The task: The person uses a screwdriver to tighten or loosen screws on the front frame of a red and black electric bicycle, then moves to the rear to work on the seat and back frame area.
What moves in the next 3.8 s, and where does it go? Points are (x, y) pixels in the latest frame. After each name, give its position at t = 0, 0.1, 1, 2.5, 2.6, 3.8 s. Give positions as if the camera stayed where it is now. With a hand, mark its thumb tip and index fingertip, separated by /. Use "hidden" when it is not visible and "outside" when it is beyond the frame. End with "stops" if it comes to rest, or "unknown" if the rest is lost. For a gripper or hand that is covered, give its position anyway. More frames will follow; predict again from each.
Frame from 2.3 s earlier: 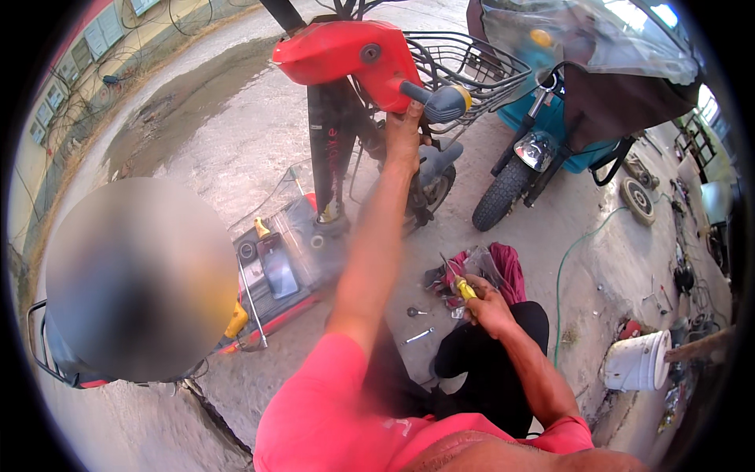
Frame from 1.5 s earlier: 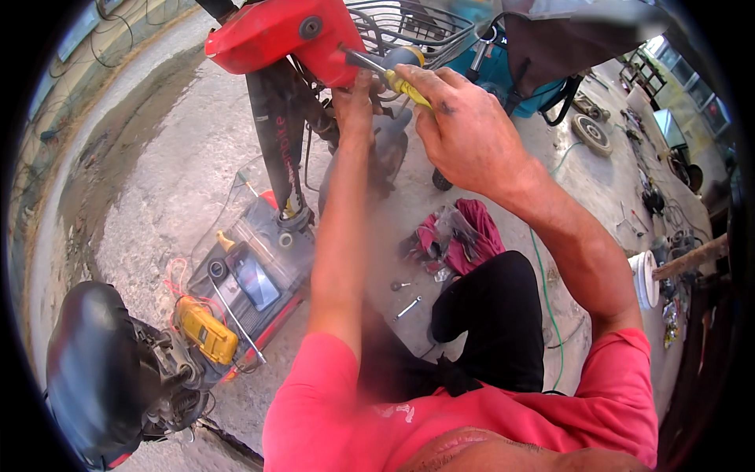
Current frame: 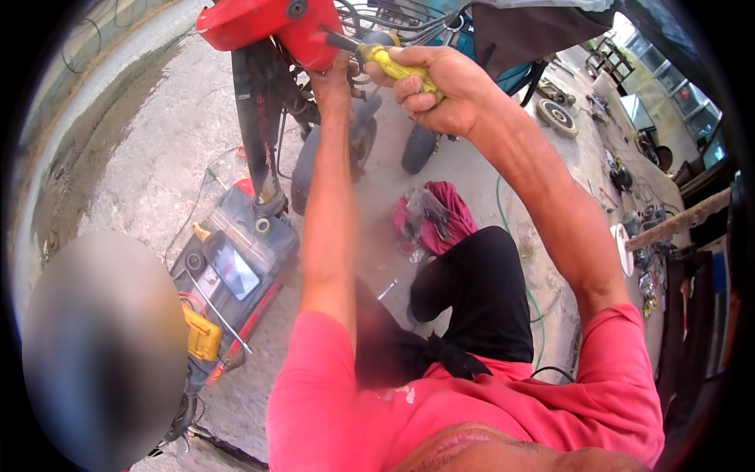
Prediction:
right hand: (391, 50)/(378, 55) (391, 50)/(379, 56) (394, 78)/(381, 54) (397, 66)/(385, 47) (397, 64)/(383, 46) (410, 71)/(391, 64)

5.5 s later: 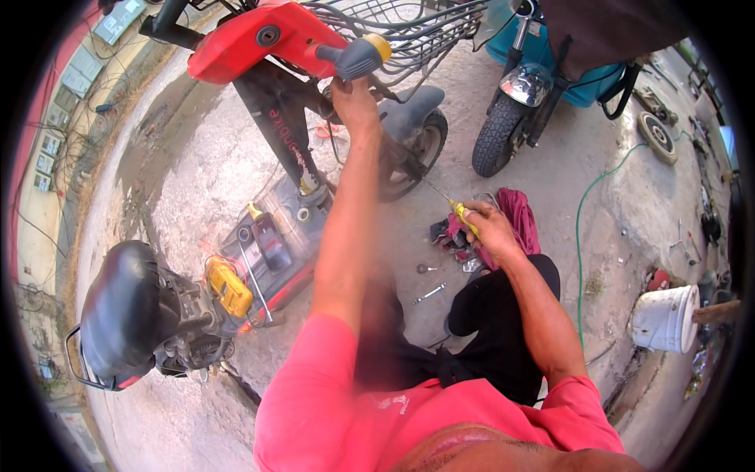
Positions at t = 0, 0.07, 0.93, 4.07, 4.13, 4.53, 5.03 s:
yellow-handled screwdriver: (458, 209) (457, 209) (451, 209) (447, 214) (451, 208) (416, 174) (246, 228)
left hand: (360, 63)/(352, 66) (359, 64)/(350, 67) (353, 65)/(348, 71) (119, 384)/(119, 379) (120, 390)/(121, 384) (101, 388)/(101, 386) (102, 377)/(103, 362)
right hand: (464, 212)/(461, 208) (464, 212)/(460, 208) (457, 216)/(454, 211) (444, 214)/(442, 207) (450, 208)/(447, 202) (423, 187)/(423, 186) (265, 252)/(271, 236)

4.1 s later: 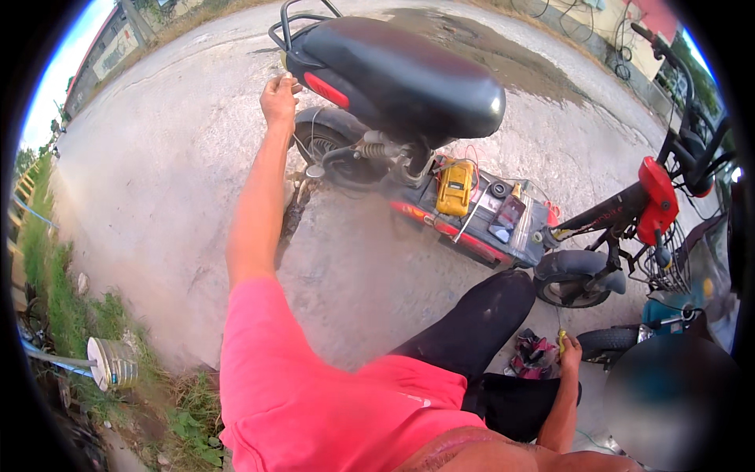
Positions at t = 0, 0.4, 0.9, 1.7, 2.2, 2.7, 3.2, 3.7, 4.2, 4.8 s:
yellow-handled screwdriver: (562, 336) (595, 304) (580, 225) (407, 48) (416, 45) (425, 43) (425, 42) (430, 38) stops
left hand: (288, 75)/(290, 76) (276, 48)/(273, 47) (272, 48)/(288, 49) (290, 49)/(311, 44) (303, 53)/(323, 42) (301, 54)/(318, 37) (290, 43)/(309, 38) (300, 29)/(312, 26) (300, 32)/(311, 27) (307, 55)/(317, 40)
right hand: (563, 336)/(562, 331) (590, 312)/(589, 312) (575, 244)/(576, 242) (409, 64)/(418, 55) (417, 63)/(425, 55) (425, 61)/(429, 53) (426, 60)/(431, 52) stops

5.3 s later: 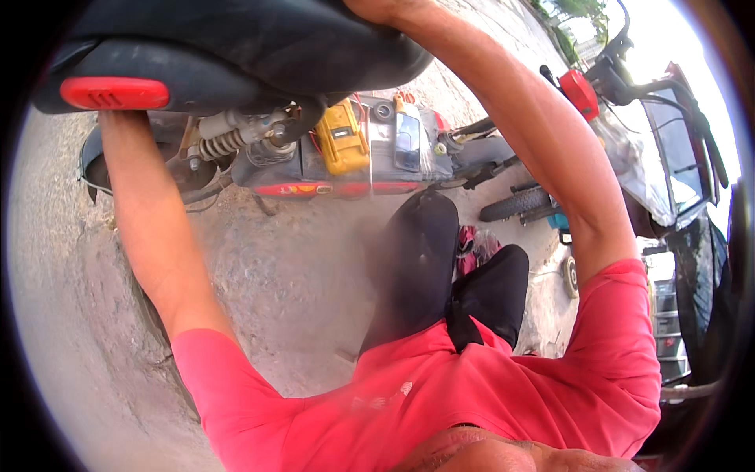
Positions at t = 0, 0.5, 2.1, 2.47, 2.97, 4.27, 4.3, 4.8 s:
black-headed key: hidden hidden hidden hidden hidden (647, 153) (647, 151) (587, 129)
left hand: (100, 35)/(120, 12) (100, 27)/(118, 11) (494, 206)/(485, 214) (498, 221)/(486, 225) (496, 226)/(483, 232) (474, 219)/(454, 225) (473, 219)/(453, 226) (467, 220)/(447, 224)
right hand: outside outside (406, 252)/(406, 243) (395, 262)/(394, 256) (390, 262)/(390, 257) (640, 148)/(640, 141) (638, 146)/(639, 140) (583, 127)/(584, 127)

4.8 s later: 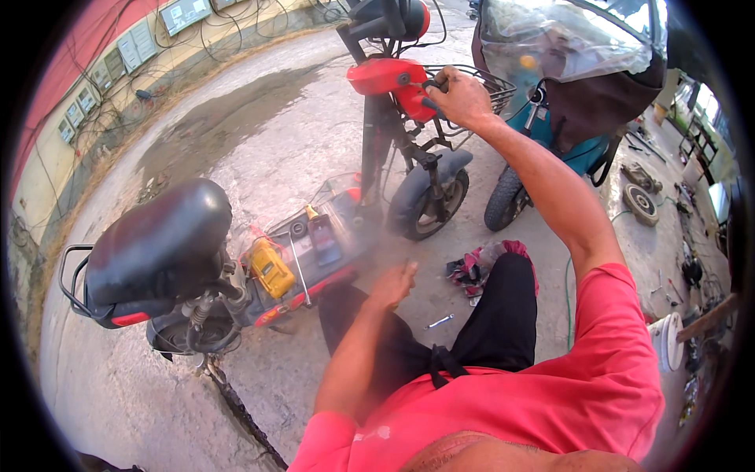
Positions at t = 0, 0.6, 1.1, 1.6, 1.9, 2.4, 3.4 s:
black-headed key: (432, 85) (425, 79) (415, 81) (418, 84) (416, 80) (412, 78) (405, 89)
right hand: (430, 88)/(441, 82) (423, 84)/(435, 77) (411, 86)/(423, 78) (412, 88)/(425, 83) (410, 85)/(423, 79) (411, 77)/(424, 83) (409, 24)/outside

